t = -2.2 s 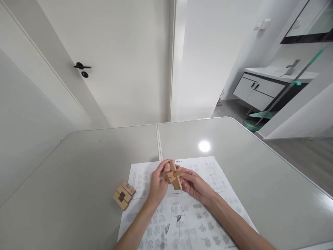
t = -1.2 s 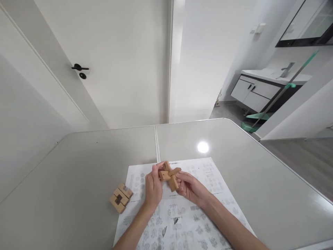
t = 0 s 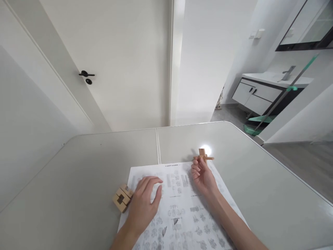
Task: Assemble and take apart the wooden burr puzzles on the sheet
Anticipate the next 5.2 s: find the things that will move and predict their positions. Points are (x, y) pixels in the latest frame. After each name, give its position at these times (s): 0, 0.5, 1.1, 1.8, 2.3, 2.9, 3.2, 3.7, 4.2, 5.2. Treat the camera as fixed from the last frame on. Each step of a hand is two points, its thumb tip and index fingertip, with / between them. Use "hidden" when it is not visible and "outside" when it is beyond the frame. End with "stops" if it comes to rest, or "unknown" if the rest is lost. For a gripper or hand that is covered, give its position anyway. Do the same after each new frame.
light wooden burr puzzle: (123, 198) (122, 199) (148, 194) (170, 183) (166, 180) (167, 177) (167, 177) (168, 178) stops
light notched wooden piece: hidden hidden hidden hidden (175, 178) (176, 168) (169, 176) stops
left hand: (159, 186)/(162, 184) (131, 201)/(117, 186) (154, 198)/(147, 180) (174, 196)/(169, 175) (169, 191)/(167, 171) (170, 185)/(165, 166) (171, 186)/(166, 167) (174, 189)/(169, 170) (174, 190)/(168, 170) (175, 192)/(169, 173)
right hand: (200, 157)/(199, 160) (188, 164)/(192, 169) (181, 169)/(183, 173) (176, 175)/(177, 177) (177, 180)/(177, 174) (180, 171)/(176, 173) (175, 178)/(172, 175) stops

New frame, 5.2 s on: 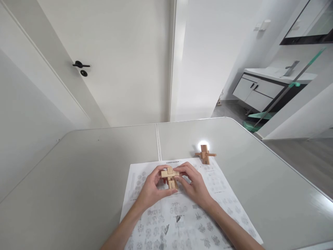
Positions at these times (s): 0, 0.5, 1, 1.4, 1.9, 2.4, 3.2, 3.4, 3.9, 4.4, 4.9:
light wooden burr puzzle: (171, 177) (159, 166) (163, 169) (163, 169) (163, 169) (163, 168) (167, 172) (166, 172) (168, 173) stops
light notched wooden piece: (176, 186) (173, 181) (175, 173) (183, 169) (183, 173) (179, 168) (175, 170) (175, 170) hidden hidden hidden
left hand: (177, 190)/(171, 170) (167, 173)/(158, 159) (170, 177)/(162, 161) (171, 177)/(162, 161) (171, 177)/(163, 161) (170, 177)/(162, 161) (171, 180)/(166, 165) (171, 179)/(166, 165) (171, 180)/(168, 166) (171, 181)/(169, 167) (171, 182)/(169, 168)
right hand: (178, 176)/(174, 172) (174, 178)/(174, 172) (175, 173)/(174, 170) (181, 164)/(179, 167) (183, 162)/(178, 165) (180, 169)/(172, 167) (176, 172)/(174, 176) (176, 172)/(178, 178) (174, 176)/(176, 179) (174, 177)/(176, 181) (174, 179)/(176, 181)

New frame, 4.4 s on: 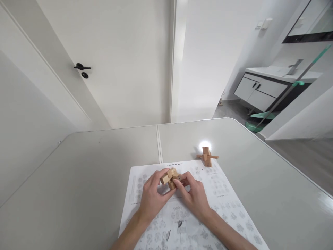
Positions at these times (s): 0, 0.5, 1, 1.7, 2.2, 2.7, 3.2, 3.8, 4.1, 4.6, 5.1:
light wooden burr puzzle: (170, 178) (170, 178) (171, 177) (171, 178) (171, 178) (170, 178) (169, 178) (170, 181) (170, 181) (169, 176) (187, 159)
left hand: (173, 184)/(170, 171) (172, 186)/(171, 171) (171, 186)/(170, 172) (171, 187)/(170, 172) (172, 187)/(170, 172) (171, 188)/(170, 173) (175, 187)/(166, 170) (176, 192)/(170, 172) (175, 191)/(172, 172) (172, 186)/(168, 164) (165, 174)/(167, 167)
right hand: (175, 181)/(178, 185) (175, 182)/(178, 185) (172, 184)/(175, 183) (173, 183)/(175, 184) (174, 182)/(176, 184) (173, 184)/(174, 185) (178, 176)/(174, 169) (178, 176)/(177, 182) (178, 176)/(177, 185) (175, 175)/(178, 186) (189, 161)/(187, 165)

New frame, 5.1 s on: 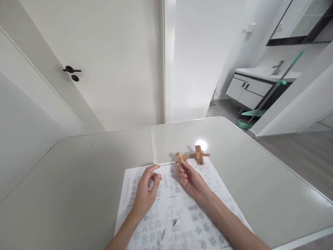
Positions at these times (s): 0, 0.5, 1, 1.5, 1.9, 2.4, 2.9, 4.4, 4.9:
brown wooden cross puzzle: (199, 155) (199, 155) (199, 155) (199, 155) (199, 155) (199, 155) (199, 155) (191, 186) (174, 197)
left hand: (160, 176)/(161, 168) (160, 175)/(161, 171) (160, 175)/(162, 174) (157, 175)/(160, 176) (128, 189)/(131, 190) (126, 195)/(129, 194) (126, 195)/(130, 194) (140, 192)/(143, 190) (166, 191)/(165, 200)
right hand: (182, 161)/(181, 165) (177, 166)/(177, 172) (182, 163)/(186, 176) (189, 159)/(189, 171) (177, 171)/(183, 180) (182, 177)/(190, 186) (205, 176)/(212, 187) (202, 185)/(206, 208) (186, 194)/(188, 206)

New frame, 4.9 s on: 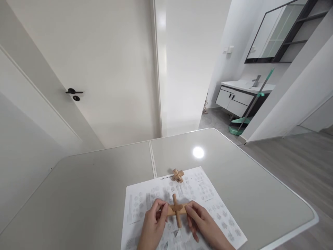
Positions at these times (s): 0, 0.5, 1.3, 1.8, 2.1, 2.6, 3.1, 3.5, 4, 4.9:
brown wooden cross puzzle: (176, 210) (176, 209) (177, 210) (177, 212) (177, 211) (178, 212) (176, 204) stops
left hand: (169, 205)/(169, 213) (168, 204)/(168, 213) (168, 206)/(169, 214) (168, 207)/(168, 215) (169, 209)/(168, 212) (168, 209)/(168, 212) (167, 199)/(167, 207) (168, 200)/(167, 205) (169, 209)/(171, 204) (172, 207)/(174, 205)
right hand: (186, 206)/(189, 218) (186, 205)/(182, 205) (180, 234)/(180, 195) (177, 235)/(174, 198) (176, 235)/(174, 199) (178, 235)/(175, 198) (175, 225)/(174, 192) (175, 224)/(174, 191) (183, 201)/(183, 207) (184, 200)/(185, 207)

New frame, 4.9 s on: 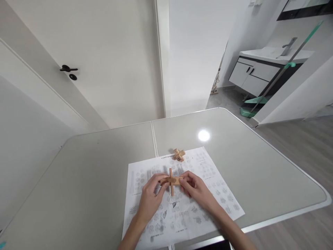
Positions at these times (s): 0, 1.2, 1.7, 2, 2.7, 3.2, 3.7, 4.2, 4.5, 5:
brown wooden cross puzzle: (172, 181) (171, 201) (171, 206) (170, 216) (172, 212) (157, 199) (163, 200) (168, 206) (171, 210) (169, 209)
left hand: (167, 183)/(170, 181) (173, 222)/(167, 196) (173, 226)/(163, 196) (173, 242)/(173, 190) (174, 221)/(177, 188) (157, 207)/(157, 177) (162, 212)/(166, 178) (166, 214)/(172, 178) (172, 219)/(178, 187) (170, 215)/(177, 195)
right hand: (180, 178)/(181, 183) (189, 204)/(180, 201) (190, 210)/(180, 209) (189, 215)/(179, 216) (173, 231)/(177, 185) (182, 207)/(181, 181) (180, 205)/(175, 194) (183, 209)/(179, 211) (185, 212)/(181, 215) (183, 211)/(181, 218)

